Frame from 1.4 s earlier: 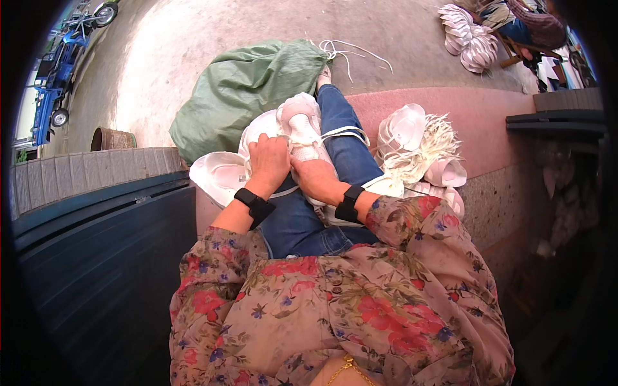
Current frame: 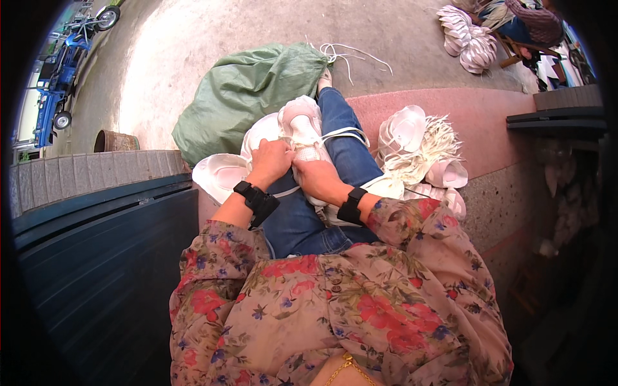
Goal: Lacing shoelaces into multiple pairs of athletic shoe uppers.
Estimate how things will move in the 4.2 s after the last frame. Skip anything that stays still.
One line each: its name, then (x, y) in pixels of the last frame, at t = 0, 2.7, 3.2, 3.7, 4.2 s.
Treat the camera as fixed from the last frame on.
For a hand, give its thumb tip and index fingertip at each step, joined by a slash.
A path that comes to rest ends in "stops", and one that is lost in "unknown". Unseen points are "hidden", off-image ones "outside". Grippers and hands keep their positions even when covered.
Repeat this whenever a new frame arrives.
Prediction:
pale pink shoe upper: (307, 149) (314, 162) stops
cream flat shoelace: (319, 142) (309, 151) stops
left hand: (291, 153)/(288, 153) (264, 155)/(266, 147) (293, 166)/(290, 165) (292, 156)/(290, 161) (305, 164)/(294, 164)
right hand: (302, 171)/(299, 166) (341, 154)/(346, 158) (331, 154)/(335, 154) (329, 150)/(332, 147) (326, 158)/(335, 156)

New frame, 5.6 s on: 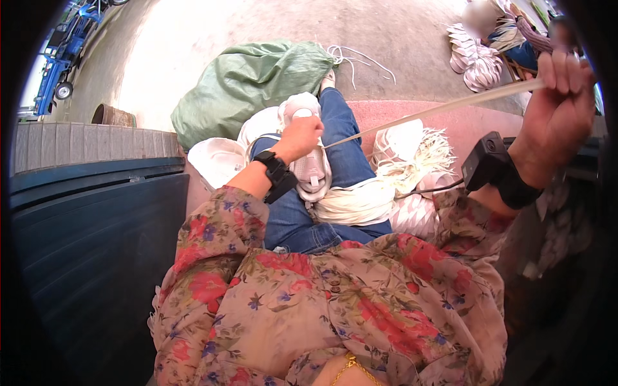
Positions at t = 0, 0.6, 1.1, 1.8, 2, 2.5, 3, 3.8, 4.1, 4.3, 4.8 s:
pale pink shoe upper: (310, 162) (305, 146) (304, 158) (306, 159) stops
cream flat shoelace: (406, 120) (294, 148) (325, 116) (322, 136) (275, 142) (304, 148) (304, 149) (307, 149) (309, 149) (307, 147) (301, 136)
left hand: (318, 135)/(317, 132) (282, 147)/(284, 137) (272, 146)/(272, 140) (281, 135)/(285, 143) (140, 80)/(146, 84) (293, 156)/(292, 151) (296, 156)/(291, 160) (306, 154)/(305, 159) (305, 152)/(308, 157) (307, 151)/(310, 155) (219, 22)/(229, 21)
right hand: (573, 59)/(567, 81) (300, 158)/(296, 161) (404, 78)/(388, 66) (470, 50)/(454, 41) (344, 125)/(341, 118) (326, 163)/(331, 166) (317, 157)/(313, 141) (321, 158)/(313, 138) (319, 156)/(313, 136) (315, 152)/(312, 136) (335, 136)/(331, 138)

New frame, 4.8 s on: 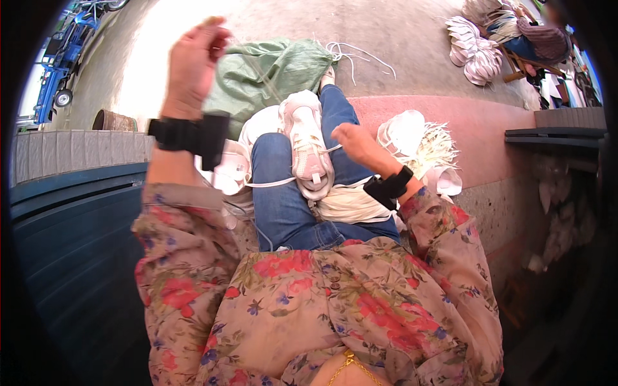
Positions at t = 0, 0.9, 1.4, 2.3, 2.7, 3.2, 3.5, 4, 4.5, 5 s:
cream flat shoelace: (301, 133) (297, 132) (302, 142) (302, 149) (297, 153) (293, 153) (295, 153) (298, 152) (289, 152) (305, 151)
left hand: (213, 22)/(224, 21) (235, 113)/(230, 97) (297, 150)/(291, 131) (123, 167)/(130, 166) (196, 143)/(201, 145) (272, 159)/(274, 153) (278, 160)/(277, 151) (283, 156)/(278, 165) (143, 138)/(147, 137) (282, 163)/(280, 164)
right hand: (336, 133)/(332, 134) (315, 150)/(315, 150) (311, 144)/(307, 139) (484, 101)/(479, 101) (327, 153)/(323, 149) (316, 156)/(312, 150) (321, 156)/(313, 149) (313, 146)/(313, 141) (331, 155)/(333, 162) (328, 154)/(333, 156)

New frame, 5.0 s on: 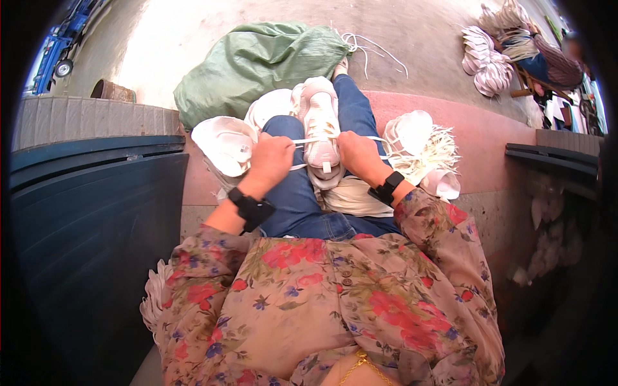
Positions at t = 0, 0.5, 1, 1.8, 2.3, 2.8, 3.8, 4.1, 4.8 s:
cream flat shoelace: (319, 138) (322, 134) (324, 136) (350, 135) (341, 103) (341, 134) (312, 135) (354, 121) (329, 128)
left hand: (294, 147)/(291, 148) (304, 142)/(303, 143) (305, 147)/(300, 146) (345, 135)/(347, 118) (340, 102)/(329, 89) (300, 123)/(303, 111) (289, 126)/(290, 114) (302, 140)/(304, 135) (207, 70)/(219, 69)
right hand: (342, 144)/(345, 146) (341, 140)/(350, 143) (348, 146)/(352, 143) (341, 150)/(339, 145) (341, 137)/(341, 136) (410, 64)/(397, 76) (336, 158)/(335, 164) (475, 108)/(461, 109) (400, 92)/(404, 111)

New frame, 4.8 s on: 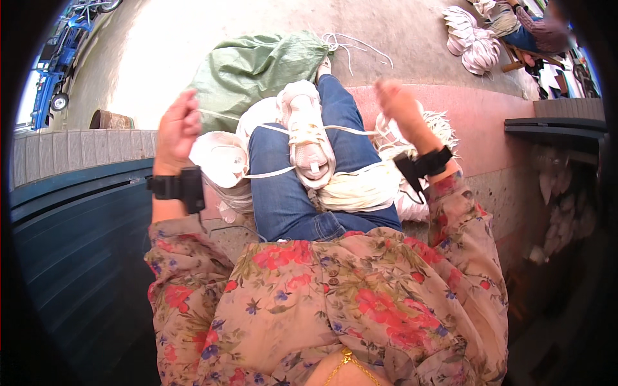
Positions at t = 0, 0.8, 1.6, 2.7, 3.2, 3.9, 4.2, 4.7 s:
pale pink shoe upper: (308, 141) (308, 141) (306, 145) (307, 142) (307, 144) (293, 141) stops
pale pink shoe upper: (220, 158) (220, 158) (220, 158) (220, 158) (220, 158) (220, 158) (205, 163) (201, 167)
cream flat shoelace: hidden hidden hidden hidden hidden hidden (356, 173) (371, 78)
left hand: (184, 95)/(195, 93) (280, 159)/(281, 165) (284, 155)/(281, 160) (293, 157)/(286, 158) (299, 157)/(296, 156) (209, 137)/(202, 134) (218, 151)/(209, 147) (211, 155)/(206, 147)
right hand: (373, 84)/(381, 102) (337, 148)/(340, 153) (334, 157)/(335, 156) (336, 146)/(337, 142) (331, 155)/(329, 153) (350, 166)/(353, 165) (357, 176)/(359, 176) (426, 82)/(409, 57)

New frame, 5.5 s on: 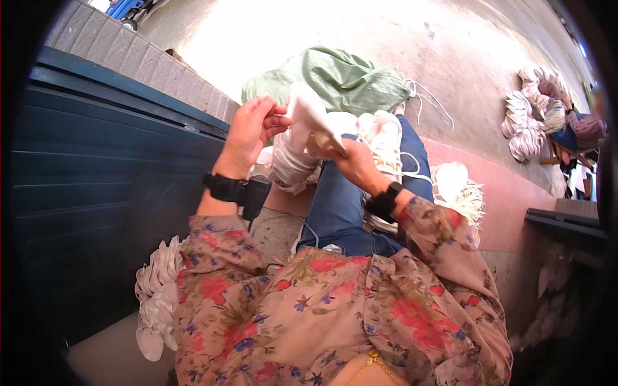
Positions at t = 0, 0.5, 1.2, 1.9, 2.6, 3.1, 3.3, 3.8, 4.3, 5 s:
pale pink shoe upper: (314, 121) (342, 121) (403, 163) (388, 159) (394, 168) (392, 163) (387, 164) (376, 167) (386, 165) (383, 161)
cream flat shoelace: (367, 198) (372, 186) (421, 178) (416, 169) (395, 188) (414, 180) (392, 137) (382, 133) (422, 124) (401, 168)
left hand: (281, 105)/(283, 110) (306, 151)/(309, 146) (370, 196)/(382, 184) (374, 200)/(388, 192) (373, 166)/(362, 164) (383, 139)/(369, 136) (382, 123)/(372, 121) (375, 118)/(365, 119) (375, 152)/(372, 140) (383, 195)/(384, 190)
right hand: (329, 154)/(329, 147) (346, 150)/(349, 158) (441, 161)/(432, 164) (393, 182)/(397, 180) (393, 191)/(392, 178) (396, 148)/(394, 159) (394, 133)/(394, 136) (381, 130)/(385, 135) (411, 131)/(410, 137) (403, 184)/(401, 181)

